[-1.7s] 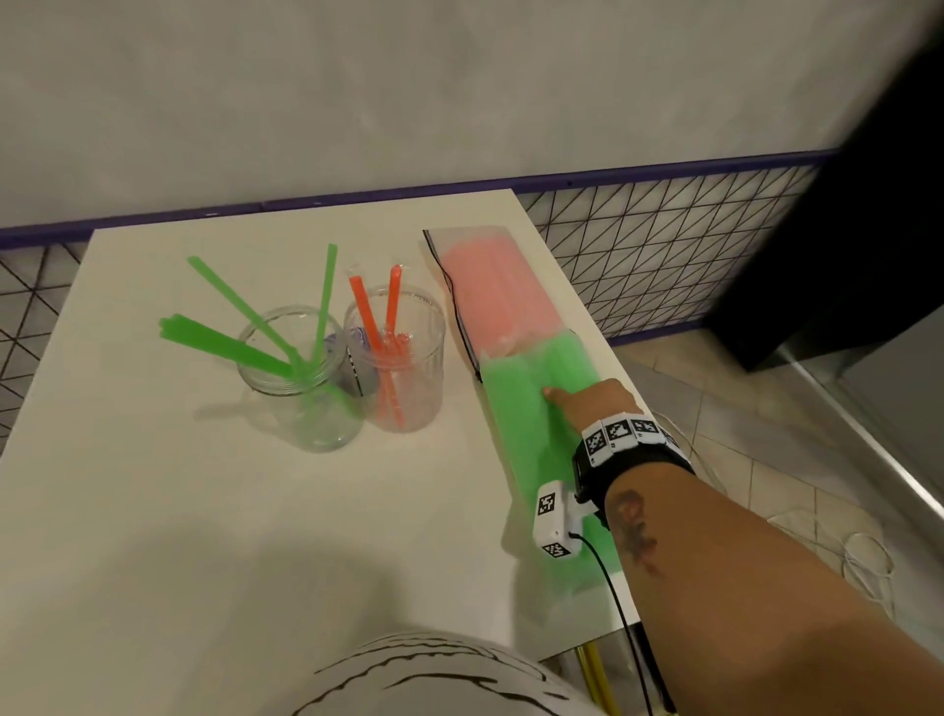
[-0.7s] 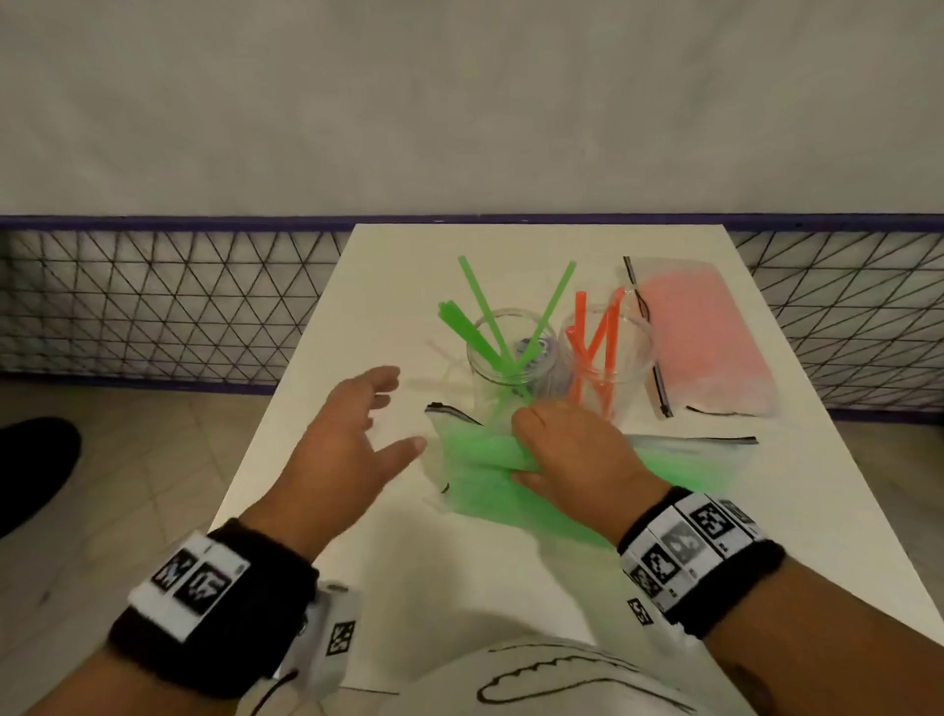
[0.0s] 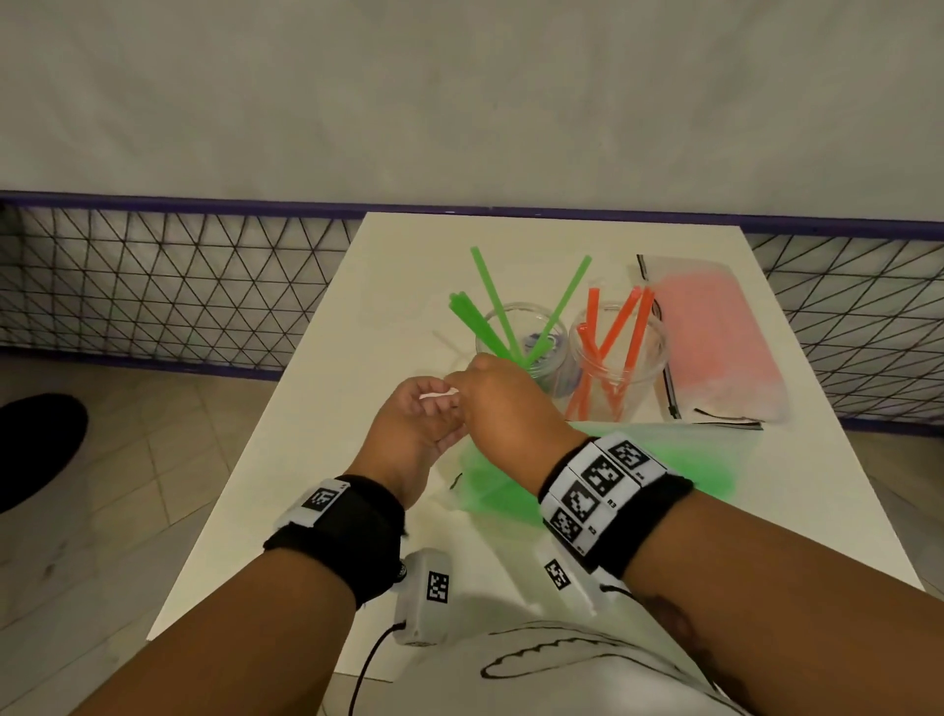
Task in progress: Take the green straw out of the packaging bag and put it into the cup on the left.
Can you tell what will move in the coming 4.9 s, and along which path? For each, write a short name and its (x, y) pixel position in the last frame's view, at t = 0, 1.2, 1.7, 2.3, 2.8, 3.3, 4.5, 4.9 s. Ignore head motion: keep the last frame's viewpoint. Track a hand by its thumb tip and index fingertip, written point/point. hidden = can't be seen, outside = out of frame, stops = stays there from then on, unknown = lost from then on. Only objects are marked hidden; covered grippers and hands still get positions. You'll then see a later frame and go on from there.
translucent zip bag for green straws: (590, 469) (528, 471) (527, 478) (514, 499) (502, 494) (524, 488) (535, 490) (533, 495)
bunch of green straws: hidden hidden hidden hidden hidden hidden (482, 467) (478, 386)
left hand: (457, 419)/(452, 390) (495, 412)/(499, 377) (509, 414)/(508, 425) (504, 440)/(517, 435) (486, 439)/(518, 433) (445, 418)/(477, 434) (451, 502)/(476, 420) (476, 471)/(480, 432)
right hand: (465, 403)/(454, 396) (591, 421)/(564, 415) (651, 408)/(628, 401) (561, 490)/(546, 445) (531, 492)/(513, 492) (553, 541)/(539, 552) (475, 470)/(475, 459) (442, 400)/(448, 378)

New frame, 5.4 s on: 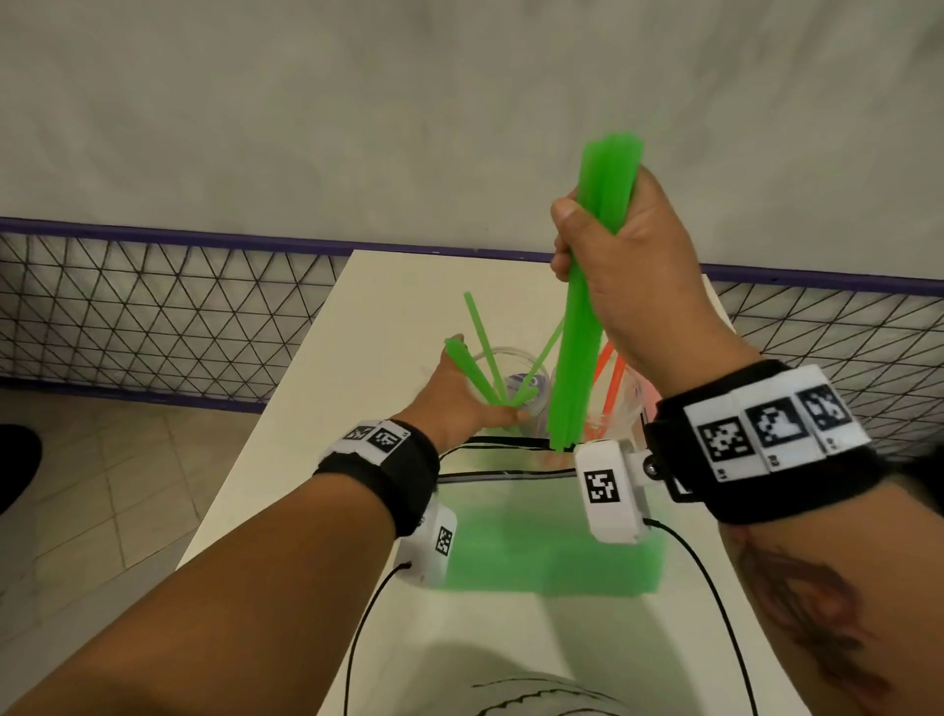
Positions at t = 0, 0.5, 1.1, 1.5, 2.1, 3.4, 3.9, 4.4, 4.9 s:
translucent zip bag for green straws: (538, 524) (538, 524) (538, 524) (517, 537) (527, 545) (532, 512) (532, 512) (528, 524) (539, 535)
bunch of green straws: (588, 292) (535, 331) (492, 368) hidden hidden hidden hidden hidden hidden
bunch of green straws: hidden hidden hidden hidden (490, 514) (528, 329) hidden hidden hidden
left hand: (528, 418)/(460, 339) (479, 366)/(484, 358) (458, 363)/(456, 364) (465, 457)/(458, 466) (484, 458)/(482, 455) (496, 370)/(500, 333) (499, 374)/(502, 332) (466, 477)/(451, 474) (483, 485)/(474, 481)
right hand: (562, 197)/(574, 200) (518, 274)/(535, 267) (482, 283)/(478, 253) (492, 481)/(484, 495) (483, 523)/(486, 500) (502, 304)/(516, 297) (469, 319)/(471, 283) (470, 435)/(483, 461) (498, 528)/(489, 507)

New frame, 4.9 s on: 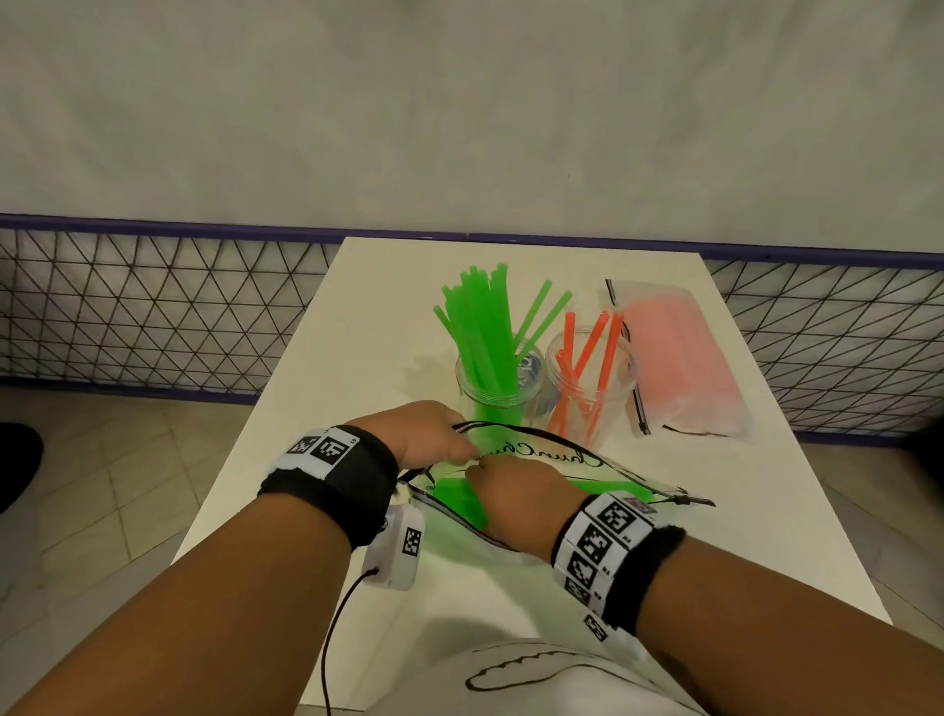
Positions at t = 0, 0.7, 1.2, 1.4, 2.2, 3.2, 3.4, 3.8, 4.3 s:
bunch of green straws: (524, 495) (536, 357) (574, 212) (533, 249) hidden hidden hidden hidden hidden
left hand: (475, 460)/(468, 457) (479, 443)/(455, 435) (510, 396)/(480, 342) (507, 399)/(478, 347) (511, 394)/(484, 323) (499, 426)/(440, 366) (468, 450)/(449, 426) (462, 452)/(475, 431) (428, 463)/(458, 455)
right hand: (492, 502)/(483, 483) (488, 331)/(490, 302) (529, 179)/(547, 174) (492, 221)/(505, 219) (448, 307)/(453, 265) (501, 318)/(490, 348) (521, 445)/(492, 453) (491, 516)/(485, 474) (507, 497)/(494, 491)

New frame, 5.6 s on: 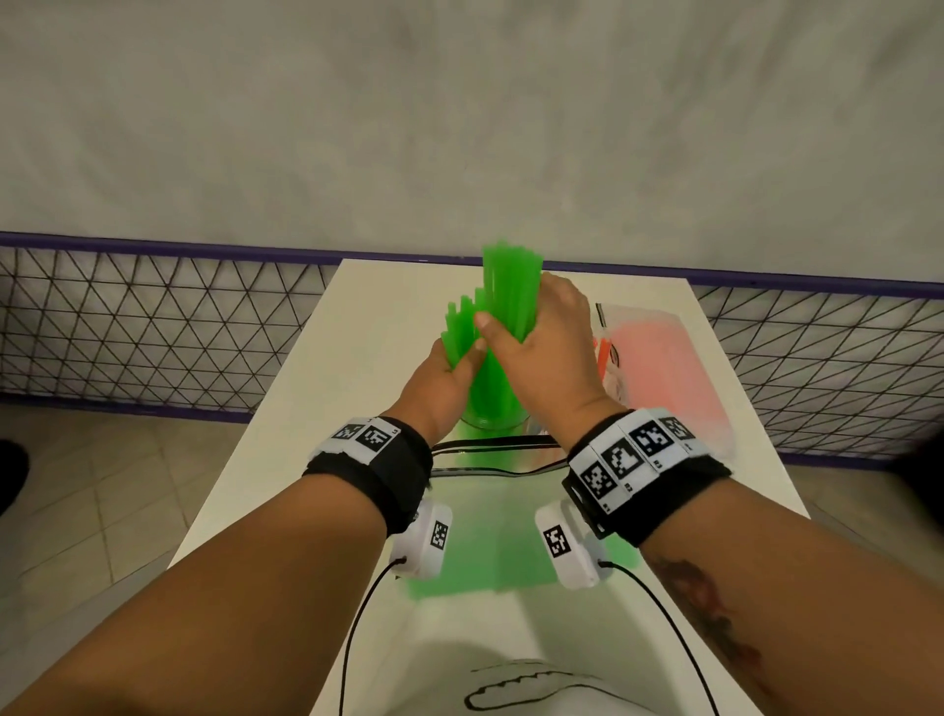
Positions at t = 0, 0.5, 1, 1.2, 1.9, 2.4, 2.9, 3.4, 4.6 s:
translucent zip bag for green straws: (513, 524) (513, 524) (513, 524) (505, 529) (511, 541) (505, 554) (509, 531) stops
bunch of green straws: hidden hidden hidden hidden (462, 554) (518, 455) (603, 293) (572, 305) hidden
left hand: (484, 336)/(475, 324) (499, 400)/(493, 355) (496, 419)/(448, 356) (463, 470)/(438, 455) (451, 504)/(461, 468) (442, 492)/(441, 463) (509, 371)/(492, 336) (486, 347)/(480, 327) (483, 363)/(496, 334)
right hand: (480, 312)/(502, 299) (461, 346)/(456, 300) (460, 346)/(458, 293) (465, 431)/(456, 438) (488, 551)/(473, 533) (475, 456)/(477, 445) (575, 254)/(585, 246) (578, 252)/(593, 250) (432, 340)/(438, 287)

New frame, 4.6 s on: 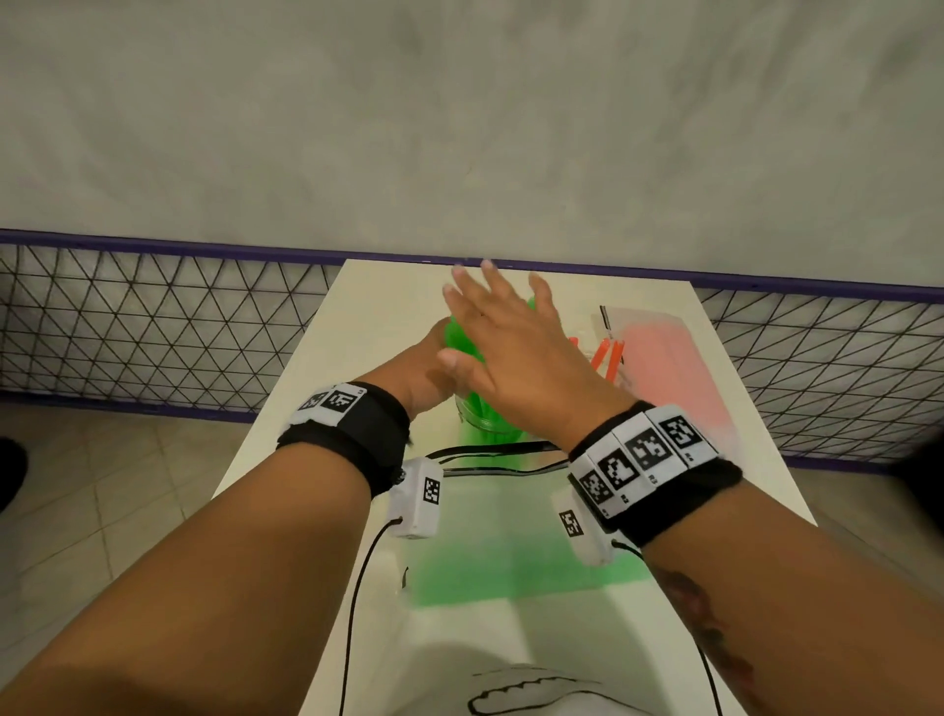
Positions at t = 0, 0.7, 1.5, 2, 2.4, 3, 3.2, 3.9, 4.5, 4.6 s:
translucent zip bag for green straws: (519, 534) (523, 536) (512, 544) (543, 581) (543, 581) (543, 581) (543, 581) (543, 581) (541, 565) (533, 552)
bunch of green straws: hidden (493, 554) (503, 496) (593, 415) (611, 312) (575, 318) (549, 325) hidden hidden hidden
left hand: (491, 365)/(504, 337) (480, 473)/(464, 467) (481, 447)/(444, 451) (485, 458)/(457, 369) (532, 403)/(500, 348) (505, 367)/(497, 346) (509, 371)/(502, 348) (492, 354)/(485, 335) (486, 512)/(479, 502) (492, 494)/(480, 484)
right hand: (443, 343)/(447, 289) (514, 566)/(491, 528) (484, 513)/(485, 504) (564, 388)/(556, 399) (591, 272)/(594, 277) (567, 282)/(573, 285) (530, 304)/(538, 308) (454, 347)/(470, 296) (509, 470)/(521, 487) (530, 507)/(542, 516)

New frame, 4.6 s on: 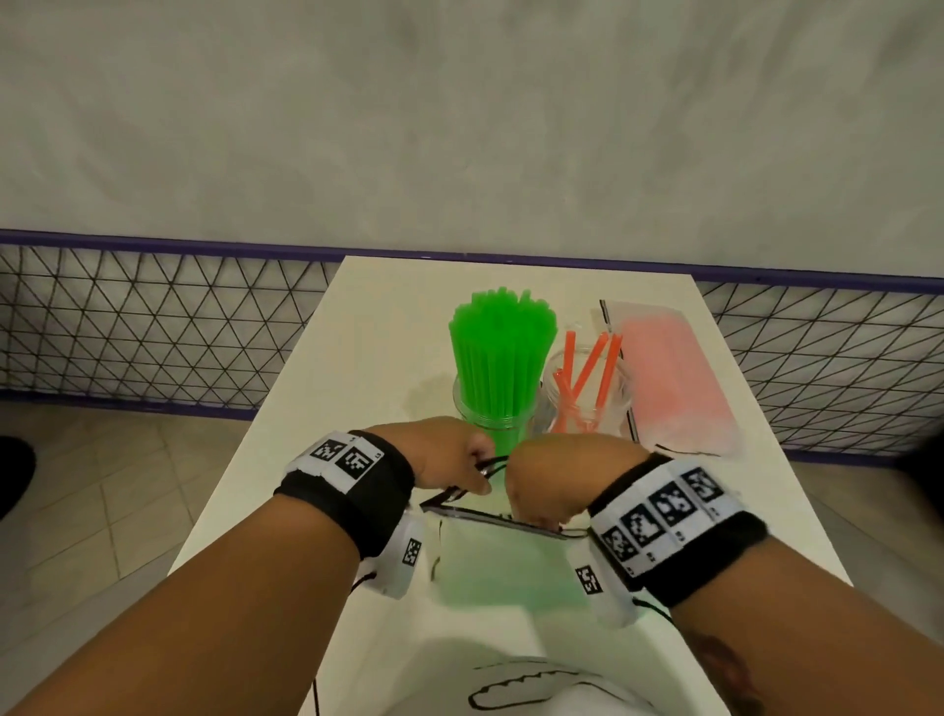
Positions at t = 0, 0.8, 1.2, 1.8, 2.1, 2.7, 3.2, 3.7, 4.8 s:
translucent zip bag for green straws: (524, 546) (526, 528) (509, 524) (515, 520) stops
bunch of green straws: hidden (482, 525) (499, 457) (537, 433) (584, 307) (595, 297) (604, 275) (579, 247) (503, 318)
left hand: (488, 488)/(475, 479) (477, 479)/(492, 475) (439, 464)/(441, 460) (466, 454)/(450, 422) (514, 372)/(457, 254) (508, 338)/(512, 289) (516, 346)/(473, 256) (513, 383)/(450, 291) (508, 405)/(490, 346)
right hand: (526, 501)/(537, 511) (498, 532)/(485, 518) (475, 491)/(466, 471) (490, 427)/(493, 427) (560, 254)/(563, 264) (606, 228)/(612, 239) (581, 220)/(605, 211) (533, 199)/(569, 178) (463, 305)/(528, 245)

